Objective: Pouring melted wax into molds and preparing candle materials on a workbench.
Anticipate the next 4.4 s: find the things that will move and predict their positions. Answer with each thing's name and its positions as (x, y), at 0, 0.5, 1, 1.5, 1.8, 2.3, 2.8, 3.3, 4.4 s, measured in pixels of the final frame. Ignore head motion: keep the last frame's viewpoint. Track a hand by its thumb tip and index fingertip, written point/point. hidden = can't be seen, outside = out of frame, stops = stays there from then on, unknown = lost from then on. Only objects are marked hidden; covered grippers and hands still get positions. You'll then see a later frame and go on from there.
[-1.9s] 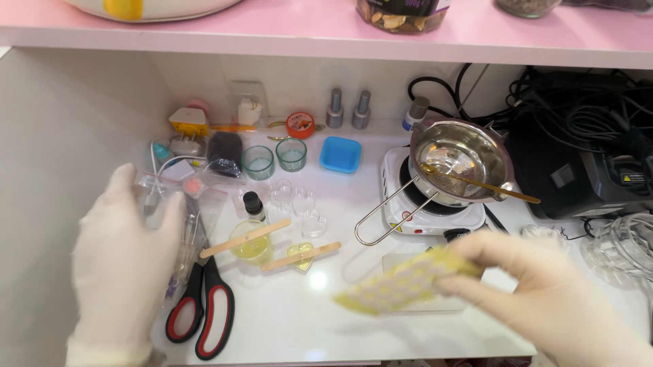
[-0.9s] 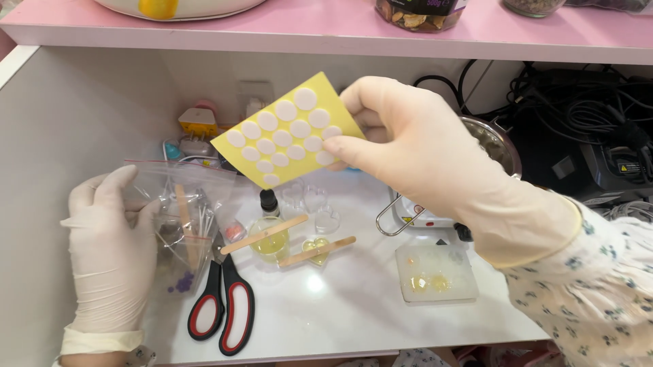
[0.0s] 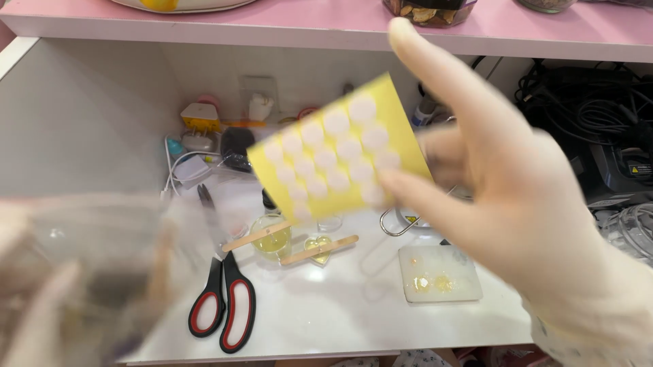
yellow sheet of white round stickers: (337, 151) (354, 301) (375, 345) (416, 289) (370, 317) (343, 330) (350, 348) (327, 318) (332, 352)
clear zip bag of supplies: (97, 280) (331, 338) (323, 342) (317, 342) (304, 339) (316, 345) (321, 342) (313, 335) (312, 360)
left hand: (108, 253)/(105, 208) (306, 332)/(310, 298) (337, 316)/(350, 290) (362, 336)/(303, 293) (364, 315)/(280, 283) (331, 323)/(331, 307) (349, 311)/(336, 296) (330, 307)/(312, 237) outside/(307, 331)
right hand: (391, 203)/(377, 145) (372, 335)/(365, 339) (363, 332)/(370, 339) (444, 318)/(441, 298) (409, 340)/(403, 320) (367, 350)/(338, 337) (362, 338)/(356, 336) (355, 313)/(333, 278) (344, 351)/(346, 346)

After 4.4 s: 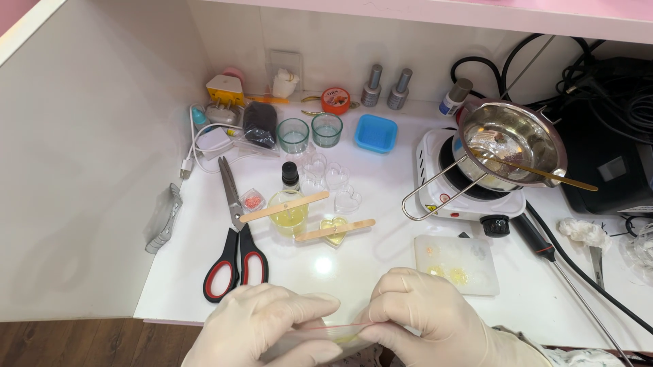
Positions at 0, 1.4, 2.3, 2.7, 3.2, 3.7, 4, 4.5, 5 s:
yellow sheet of white round stickers: (345, 336) (160, 293) (182, 182) (177, 173) stops
clear zip bag of supplies: (326, 342) (120, 296) (160, 190) (170, 182) stops
long gold spoon: (537, 172) (537, 172) (537, 172) (537, 172) (530, 131) (528, 127) (540, 119) (539, 133) (548, 114)
left hand: (332, 355)/(326, 312) (60, 243)/(71, 239) (120, 134)/(128, 80) (236, 225)/(232, 189) (331, 266)/(343, 248) (338, 242)/(344, 234) (341, 243)/(345, 229) (349, 242)/(354, 224) (349, 245)/(355, 227)
right hand: (363, 334)/(365, 330) (348, 331)/(320, 282) outside/(614, 259) (582, 201)/(615, 145) (536, 152)/(520, 137) (564, 128)/(531, 134) (580, 117)/(550, 125) (579, 117)/(548, 138) (594, 101)/(566, 111)

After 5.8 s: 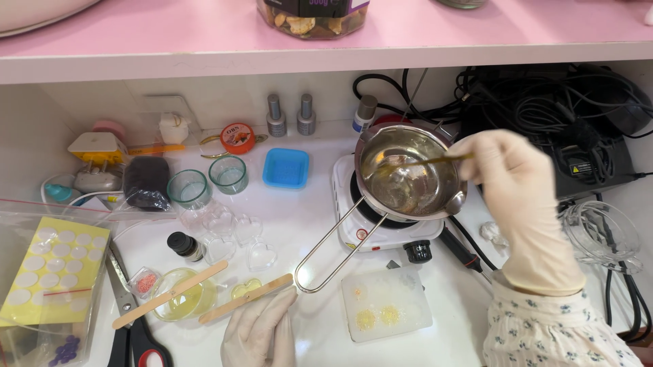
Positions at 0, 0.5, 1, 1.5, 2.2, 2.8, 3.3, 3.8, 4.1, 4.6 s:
steel melting pot with wire handle: (410, 171) (410, 171) (410, 171) (406, 182) (341, 221) (331, 236) (333, 234) (335, 235) (340, 239) (320, 232)
long gold spoon: (434, 161) (455, 174) (472, 157) (461, 168) (410, 227) (392, 241) (394, 240) (393, 253) (407, 249) (363, 258)
left hand: (288, 316)/(292, 298) (289, 316)/(293, 298) (344, 262)/(308, 212) (364, 274)/(361, 267) (302, 339)/(296, 319) (302, 352)/(290, 323) (304, 348)/(291, 318) (306, 346)/(297, 317) (309, 344)/(297, 319) (302, 349)/(287, 317)
right hand: (474, 142)/(458, 150) (504, 135)/(479, 156) (519, 145)/(499, 150) (502, 168)/(481, 163) (455, 235)/(442, 225) (433, 243)/(414, 237) (437, 249)/(424, 238) (438, 249)/(422, 244) (449, 252)/(436, 245) (422, 321)/(428, 273)

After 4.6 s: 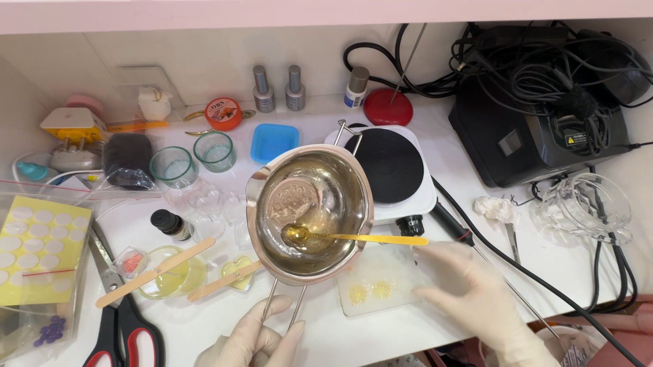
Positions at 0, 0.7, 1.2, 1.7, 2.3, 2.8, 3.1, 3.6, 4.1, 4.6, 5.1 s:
steel melting pot with wire handle: (310, 212) (314, 220) (314, 221) (329, 232) (338, 234) (338, 233) (339, 232) (338, 235) (339, 240) (332, 244) (333, 248)
long gold spoon: (355, 238) (356, 242) (352, 243) (355, 255) (391, 246) (392, 234) (385, 254) (383, 257) (391, 242) stops
translucent silicone flower mold: (380, 279) (379, 281) (363, 294) stops
left hand: (294, 328)/(278, 298) (300, 332)/(284, 303) (298, 331)/(284, 302) (306, 337)/(294, 314) (310, 337)/(298, 315) (307, 336)/(295, 310) (309, 337)/(298, 310) (306, 336)/(293, 312) (304, 337)/(292, 313) (291, 342)/(282, 316) (288, 343)/(275, 319)
right hand: (414, 297)/(420, 249) (403, 312)/(405, 250) (395, 321)/(382, 256) (399, 273)/(383, 249) (435, 253)/(415, 248) (434, 251)/(418, 240) (438, 247)/(415, 248) (430, 248)/(409, 249) (445, 245)/(425, 240) (446, 251)/(426, 244) (445, 253)/(427, 246)

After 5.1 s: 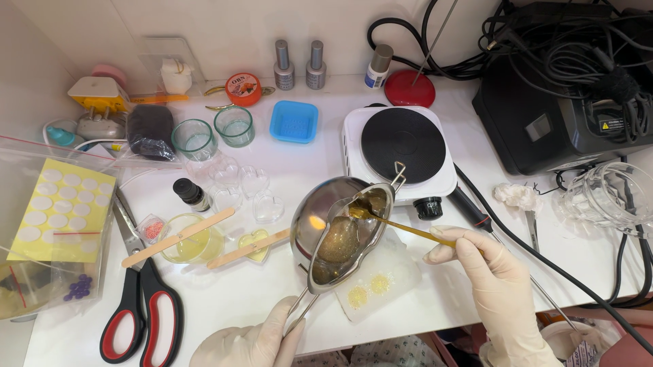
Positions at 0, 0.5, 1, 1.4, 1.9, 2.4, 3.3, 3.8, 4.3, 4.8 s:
steel melting pot with wire handle: (344, 232) (346, 234) (348, 234) (349, 233) (349, 229) (351, 230) (346, 224) (349, 225) (346, 225) (333, 218)
long gold spoon: (406, 228) (408, 229) (410, 228) (413, 228) (414, 224) (417, 223) (416, 231) (391, 238) (384, 255) (420, 262)
left hand: (295, 322)/(283, 298) (293, 322)/(281, 296) (288, 319)/(280, 292) (289, 320)/(280, 292) (293, 316)/(280, 286) (293, 315)/(280, 287) (289, 309)/(279, 286) (291, 311)/(280, 286) (288, 310)/(279, 287) (280, 305)/(267, 276)
right hand: (461, 242)/(441, 234) (459, 242)/(441, 234) (461, 241)/(443, 232) (462, 242)/(443, 232) (466, 238)/(445, 228) (467, 237)/(447, 226) (451, 246)/(436, 234) (434, 244)/(419, 236) (435, 249)/(414, 248) (476, 262)/(454, 257)

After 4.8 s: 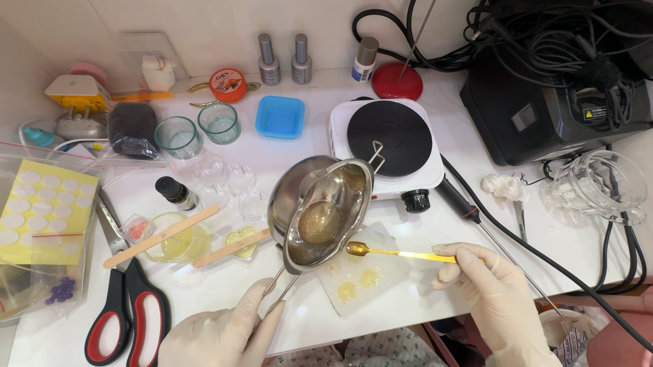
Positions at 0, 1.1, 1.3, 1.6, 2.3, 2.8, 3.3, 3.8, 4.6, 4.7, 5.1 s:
steel melting pot with wire handle: (321, 213) (318, 206) (318, 204) (318, 202) (321, 203) (320, 202) (320, 200) (319, 200) (314, 197) stops
long gold spoon: (410, 255) (409, 261) (406, 270) (407, 275) (381, 219) (371, 226) (359, 238) (361, 237) (420, 253) (420, 254) (418, 259)
left hand: (269, 302)/(254, 273) (265, 299)/(252, 272) (271, 299)/(257, 271) (271, 298)/(257, 268) (273, 298)/(257, 267) (270, 296)/(254, 265) (270, 294)/(252, 267) (269, 292)/(255, 264) (267, 288)/(249, 259) stops
right hand: (465, 254)/(444, 249) (464, 283)/(449, 278) (455, 297)/(442, 291) (454, 303)/(441, 302) (424, 241)/(415, 225) (412, 229)/(398, 225) (408, 232)/(392, 232) (413, 230)/(396, 229) (467, 249)/(450, 248) (467, 250)/(451, 251) (464, 262)/(448, 263)

